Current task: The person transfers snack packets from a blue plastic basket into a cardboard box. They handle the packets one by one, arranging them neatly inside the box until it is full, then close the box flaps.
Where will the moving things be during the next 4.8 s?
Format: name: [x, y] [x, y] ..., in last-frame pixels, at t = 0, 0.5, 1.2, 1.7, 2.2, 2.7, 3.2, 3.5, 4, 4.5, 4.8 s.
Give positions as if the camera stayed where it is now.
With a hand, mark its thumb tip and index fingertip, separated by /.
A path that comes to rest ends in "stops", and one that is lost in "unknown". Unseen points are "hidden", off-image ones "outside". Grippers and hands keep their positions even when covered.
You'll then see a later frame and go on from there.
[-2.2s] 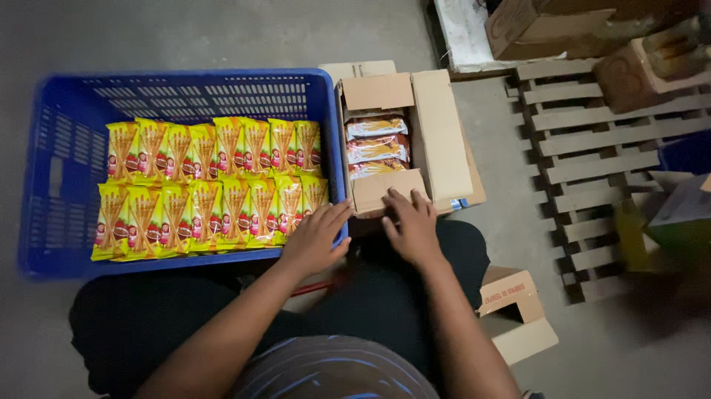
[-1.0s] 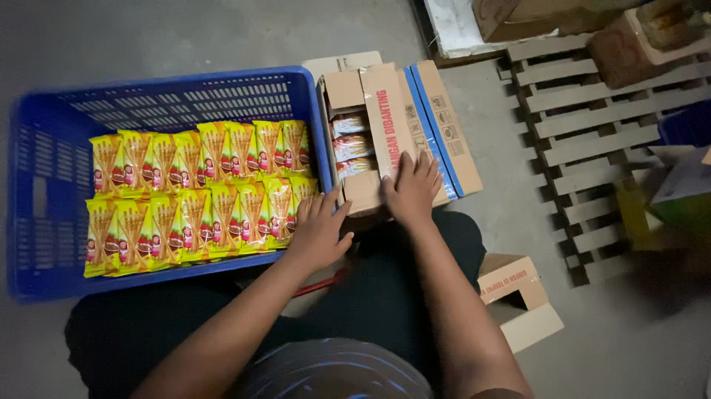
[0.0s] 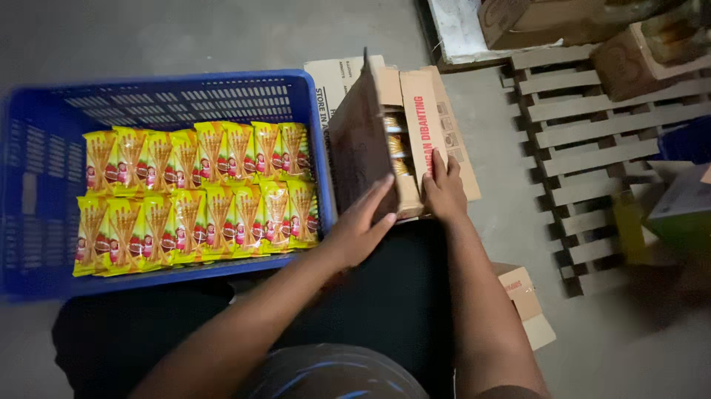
filled cardboard box with red lettering and clear tape: [387, 144] [370, 145] [372, 147] [369, 141] [393, 129] [459, 114] [472, 118] [478, 127] stops
open cardboard box with Superco logo: [520, 305] [520, 305] [520, 305] [520, 305] [520, 305] [520, 305] [520, 305] [520, 305] [508, 316] [502, 322] [523, 319]
left hand: [392, 212]/[384, 173] [375, 225]/[373, 199] [367, 185]/[339, 160] [373, 179]/[338, 160] [380, 178]/[363, 150] [447, 166]/[426, 134] [453, 177]/[460, 154] [491, 212]/[494, 204] [494, 332]/[504, 333] [506, 323]/[508, 318] [511, 315]/[517, 315]
right hand: [427, 175]/[436, 150] [395, 184]/[408, 154] [390, 182]/[413, 164] [402, 179]/[416, 161] [435, 171]/[441, 157] [491, 138]/[497, 126] [501, 150]/[513, 137] [517, 208]/[512, 200] [458, 344]/[468, 334] [456, 336]/[456, 331] [497, 330]/[494, 329]

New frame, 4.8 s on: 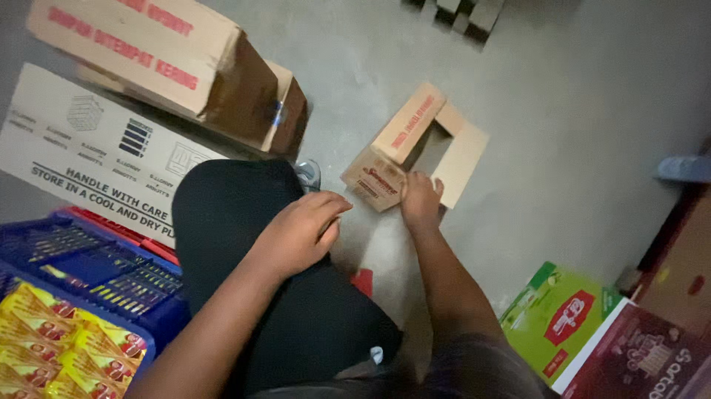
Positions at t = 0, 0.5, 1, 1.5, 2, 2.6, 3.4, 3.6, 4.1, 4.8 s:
open cardboard box with Superco logo: [416, 151] [245, 115] outside outside outside [1, 212] [3, 209] [24, 193] [12, 226] [13, 223]
left hand: [336, 224]/[348, 210] [121, 326]/[124, 317] outside [115, 349]/[85, 315] [116, 304]/[47, 289] [128, 300]/[77, 268] [140, 285]/[85, 272] [136, 267]/[104, 251] [113, 280]/[94, 261] [105, 284]/[80, 262]
right hand: [407, 182]/[408, 181] [363, 162]/[346, 166] [9, 266]/outside [161, 217]/[151, 223] [141, 251]/[103, 256] [163, 230]/[161, 223] [156, 231]/[132, 234] [164, 233]/[143, 236] [138, 266]/[136, 263] [127, 239]/[87, 228]

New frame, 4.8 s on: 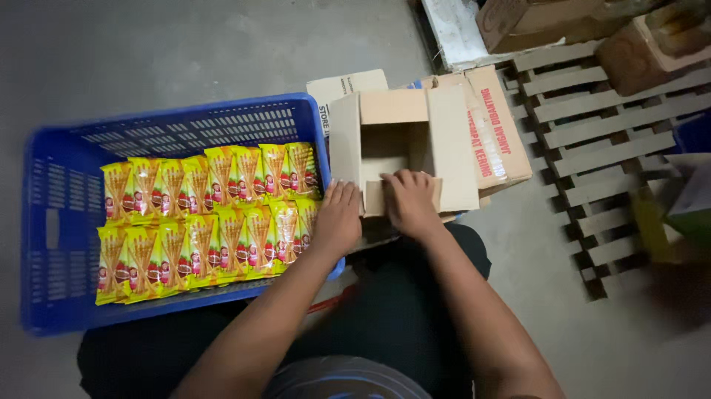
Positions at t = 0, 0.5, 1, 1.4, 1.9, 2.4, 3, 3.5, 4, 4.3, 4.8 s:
open cardboard box with Superco logo: [396, 153] [378, 159] [378, 159] [381, 165] [379, 165] [376, 162] [367, 163] [367, 164] [371, 159] [376, 152] [376, 152]
left hand: [357, 211]/[357, 187] [357, 217]/[359, 210] [360, 218]/[353, 211] [368, 220]/[356, 215] [369, 220]/[355, 217] [371, 221]/[355, 219] [374, 224]/[355, 220] [361, 238]/[355, 234] [365, 231]/[364, 214] [279, 240]/[282, 228] [157, 267]/[160, 255]
right hand: [393, 203]/[385, 179] [392, 242]/[391, 239] [396, 230]/[380, 211] [396, 231]/[385, 225] [377, 167]/[372, 144] [379, 124]/[361, 98] [405, 177]/[414, 154] [408, 175]/[406, 159] [406, 177]/[412, 153] [344, 219]/[335, 201] [303, 241]/[302, 229]

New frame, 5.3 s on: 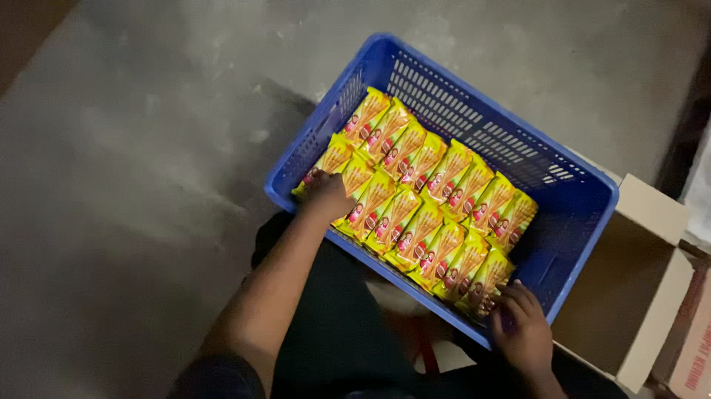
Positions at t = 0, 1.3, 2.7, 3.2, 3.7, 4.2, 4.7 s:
yellow snack packet: hidden hidden [591, 369] [625, 302] [525, 302] [520, 315] [512, 310]
left hand: [354, 204]/[337, 185] [337, 201]/[333, 198] [519, 352]/[530, 338] [494, 316]/[488, 313] [489, 312]/[480, 315] [480, 314]/[475, 313] [483, 313]/[472, 312]
right hand: [495, 308]/[494, 299] [492, 310]/[492, 303] [593, 373]/[605, 354] [620, 328]/[640, 309] [530, 305]/[524, 288] [506, 318]/[506, 296] [497, 305]/[499, 285]

